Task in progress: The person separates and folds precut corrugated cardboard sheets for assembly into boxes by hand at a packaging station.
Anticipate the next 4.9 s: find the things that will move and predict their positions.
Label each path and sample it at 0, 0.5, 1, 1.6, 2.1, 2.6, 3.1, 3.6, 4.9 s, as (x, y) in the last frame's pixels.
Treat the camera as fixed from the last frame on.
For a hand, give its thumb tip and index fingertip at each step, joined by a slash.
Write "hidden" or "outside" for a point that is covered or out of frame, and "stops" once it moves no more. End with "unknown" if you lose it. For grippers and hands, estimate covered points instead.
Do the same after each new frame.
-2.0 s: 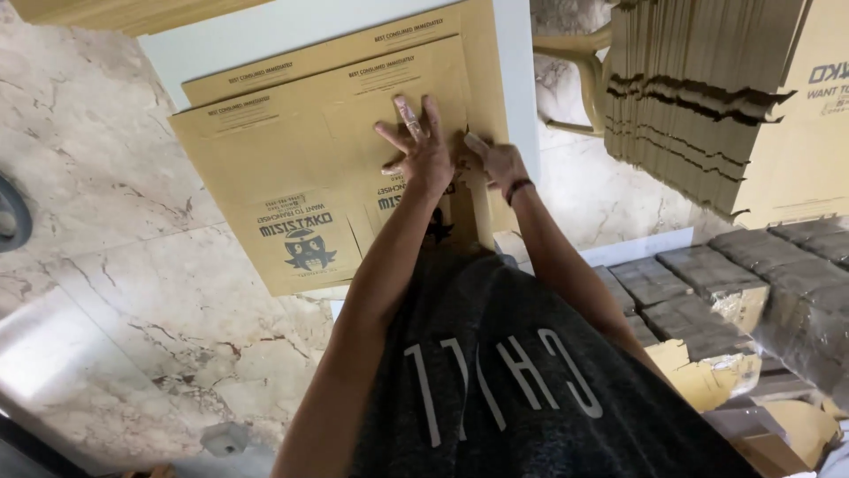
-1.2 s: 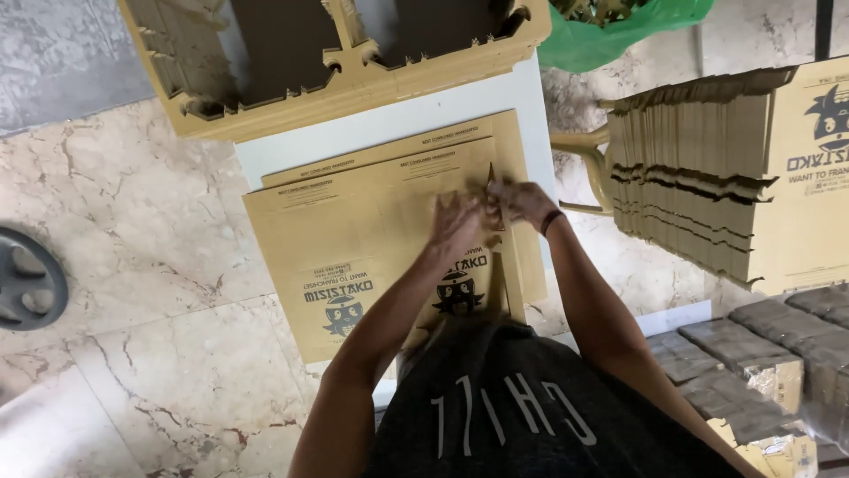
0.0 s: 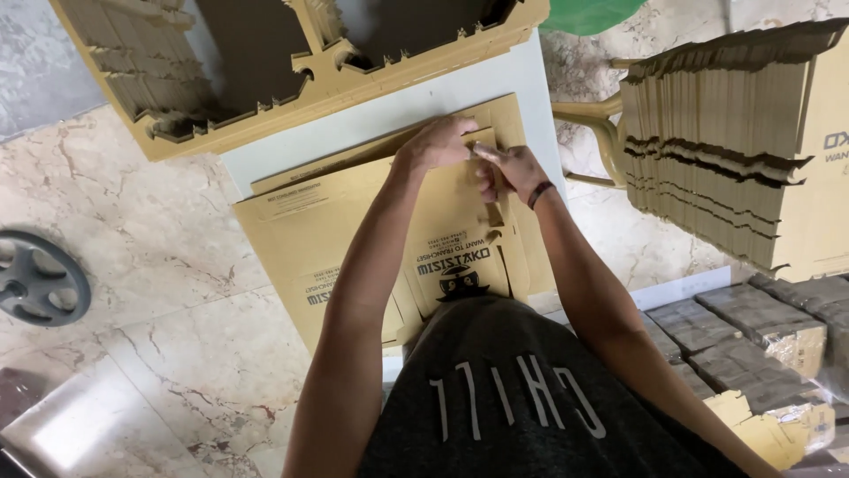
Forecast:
printed die-cut cardboard sheets: (378, 246) (380, 244) (376, 243) (381, 253) (385, 247) (376, 253) (377, 258) (387, 262) (379, 258)
left hand: (469, 153)/(479, 125) (474, 156)/(474, 145) (423, 183)/(421, 139) (404, 208)/(419, 167) (400, 222)/(423, 177) (407, 263)/(424, 230) (379, 332)/(378, 288) (379, 322)/(388, 278) (303, 328)/(323, 324)
right hand: (469, 145)/(481, 172) (461, 161)/(487, 180) (463, 126)/(465, 150) (375, 237)/(400, 246) (563, 108)/(562, 99) (522, 320)/(508, 327) (394, 337)/(404, 343) (395, 342)/(402, 343) (321, 344)/(350, 354)

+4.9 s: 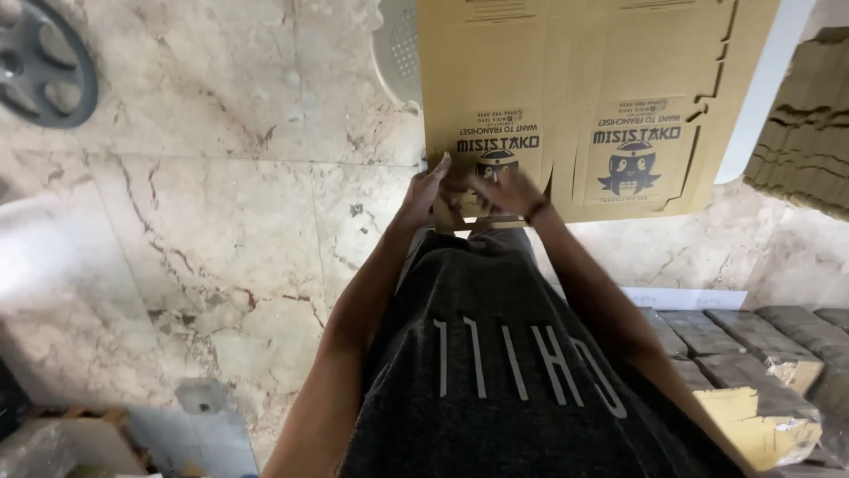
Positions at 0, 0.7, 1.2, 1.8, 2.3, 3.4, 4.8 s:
printed die-cut cardboard sheets: (584, 93) (597, 104) (568, 99) (566, 100) (563, 89) (566, 99) (577, 111)
left hand: (457, 150)/(451, 170) (441, 124)/(458, 155) (431, 122)/(449, 146) (466, 169)/(452, 148) (411, 111)/(429, 126) (425, 91)/(448, 106) (429, 211)/(437, 206)
right hand: (463, 179)/(479, 207) (463, 137)/(486, 170) (432, 114)/(466, 148) (430, 123)/(466, 143) (427, 109)/(455, 144) (437, 105)/(451, 106) (532, 190)/(549, 186)

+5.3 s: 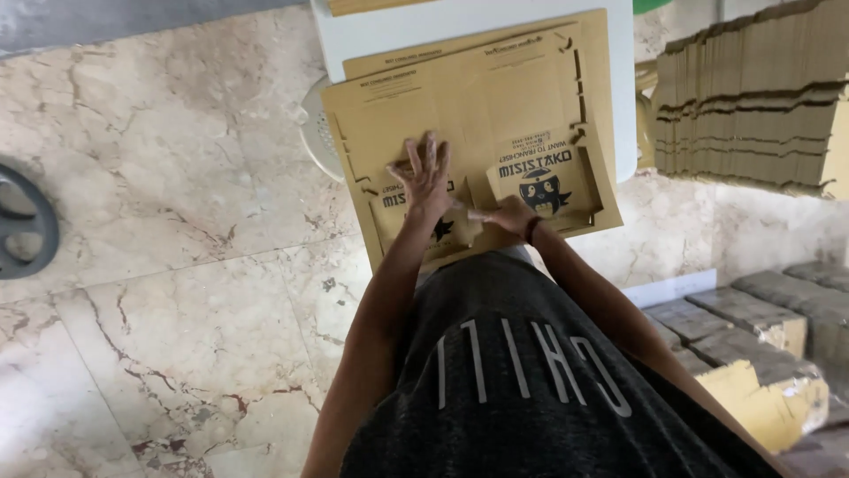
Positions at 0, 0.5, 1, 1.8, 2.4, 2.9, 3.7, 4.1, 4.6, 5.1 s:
printed die-cut cardboard sheets: (464, 149) (472, 144) (473, 141) (473, 137) (470, 139) (471, 134) (475, 148) (477, 146) (476, 146) (480, 139)
left hand: (444, 203)/(447, 146) (435, 184)/(444, 148) (444, 150)/(429, 91) (450, 168)/(429, 118) (439, 172)/(428, 117) (442, 166)/(426, 115) (441, 288)/(437, 264) (490, 178)/(473, 189) (485, 154)/(491, 174) (487, 143)/(506, 164)
right hand: (469, 218)/(487, 219) (477, 163)/(465, 189) (473, 171)/(461, 185) (471, 165)/(469, 187) (479, 167)/(469, 175) (489, 164)/(478, 183) (478, 196)/(491, 206) (498, 204)/(505, 216) (501, 167)/(523, 176) (506, 150)/(519, 168)

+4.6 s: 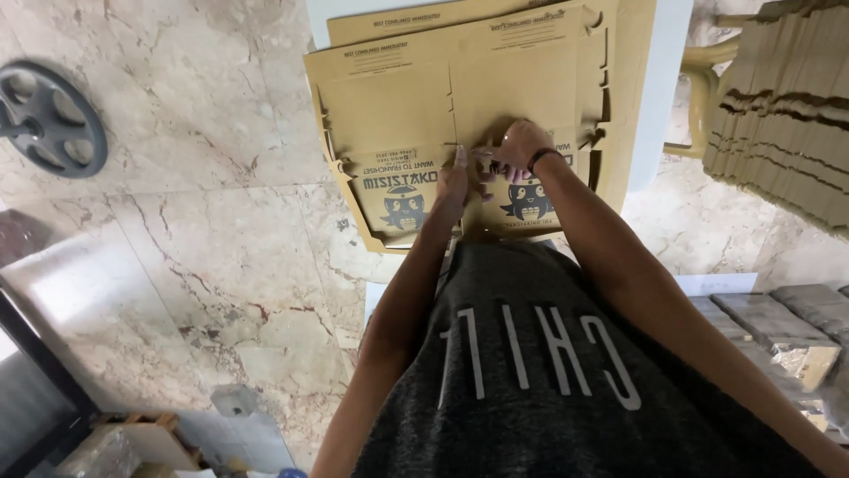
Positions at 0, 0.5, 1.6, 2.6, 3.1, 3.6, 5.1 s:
printed die-cut cardboard sheets: (458, 133) (460, 128) (452, 128) (452, 127) (452, 145) (441, 194) (494, 163)
left hand: (463, 145)/(474, 164) (461, 137)/(485, 160) (455, 131)/(475, 151) (443, 191)/(436, 196) (405, 82)/(394, 38) (355, 146)/(356, 115) (506, 251)/(508, 246)
right hand: (480, 162)/(504, 174) (487, 144)/(499, 167) (457, 131)/(479, 134) (579, 219)/(567, 247) (449, 236)/(449, 237) (476, 278)/(490, 275) (575, 252)/(577, 259)

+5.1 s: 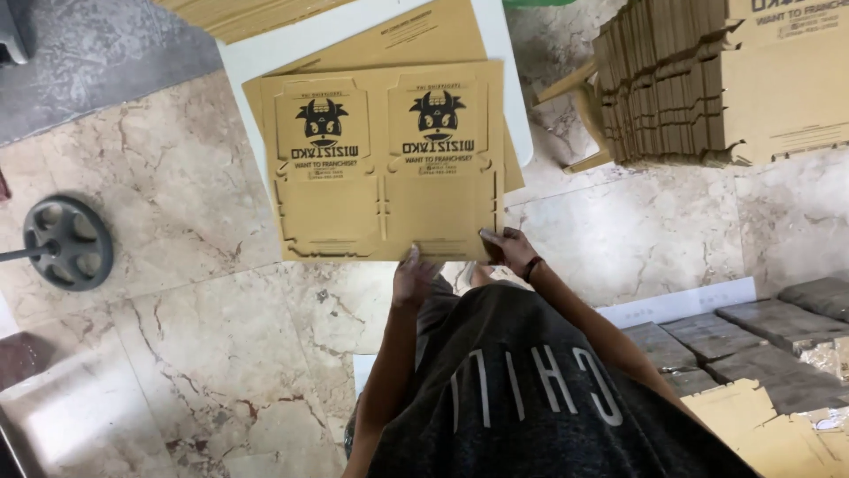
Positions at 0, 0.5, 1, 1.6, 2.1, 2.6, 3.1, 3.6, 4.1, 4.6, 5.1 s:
printed die-cut cardboard sheets: (382, 162) (367, 147) (358, 148) (362, 135) (362, 132) (363, 138) (368, 131) (359, 142) (356, 144) (364, 150) (366, 151)
left hand: (415, 242)/(422, 242) (429, 198)/(429, 192) (485, 186)/(449, 129) (455, 190)/(467, 134) (450, 185)/(469, 135) (448, 188)/(466, 137) (452, 186)/(467, 141) (391, 192)/(436, 195) (390, 182)/(436, 196) (399, 195)/(438, 182) (397, 191)/(436, 180)
right hand: (474, 228)/(483, 238) (478, 199)/(488, 196) (480, 200)/(480, 203) (489, 200)/(481, 194) (480, 197)/(501, 193) (477, 196)/(488, 217) (477, 183)/(477, 204) (419, 208)/(413, 229) (415, 203)/(406, 225) (391, 222)/(380, 238) (387, 214)/(376, 230)

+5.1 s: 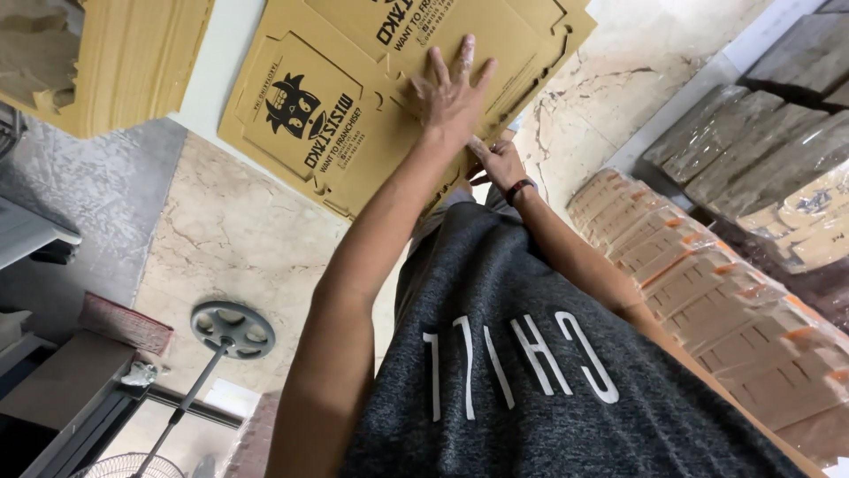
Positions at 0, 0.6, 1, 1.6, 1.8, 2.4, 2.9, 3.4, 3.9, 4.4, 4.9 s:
printed die-cut cardboard sheets: (395, 90) (393, 92) (390, 93) (391, 77) (393, 67) (401, 49) (409, 35) (362, 61) (353, 65) (340, 95) (359, 74)
left hand: (461, 107)/(494, 57) (449, 100)/(497, 50) (453, 111)/(495, 50) (441, 99)/(495, 48) (485, 85)/(488, 51) (573, 79)/(554, 34) outside (403, 59)/(428, 56) (455, 42)/(484, 40) (434, 53)/(453, 48) outside
right hand: (468, 139)/(467, 164) (472, 127)/(478, 147) (472, 124)/(479, 158) (501, 102)/(494, 120) (559, 25)/(547, 37) outside/(563, 2) (553, 54)/(546, 27) (532, 4)/outside (502, 50)/(513, 53) outside unknown

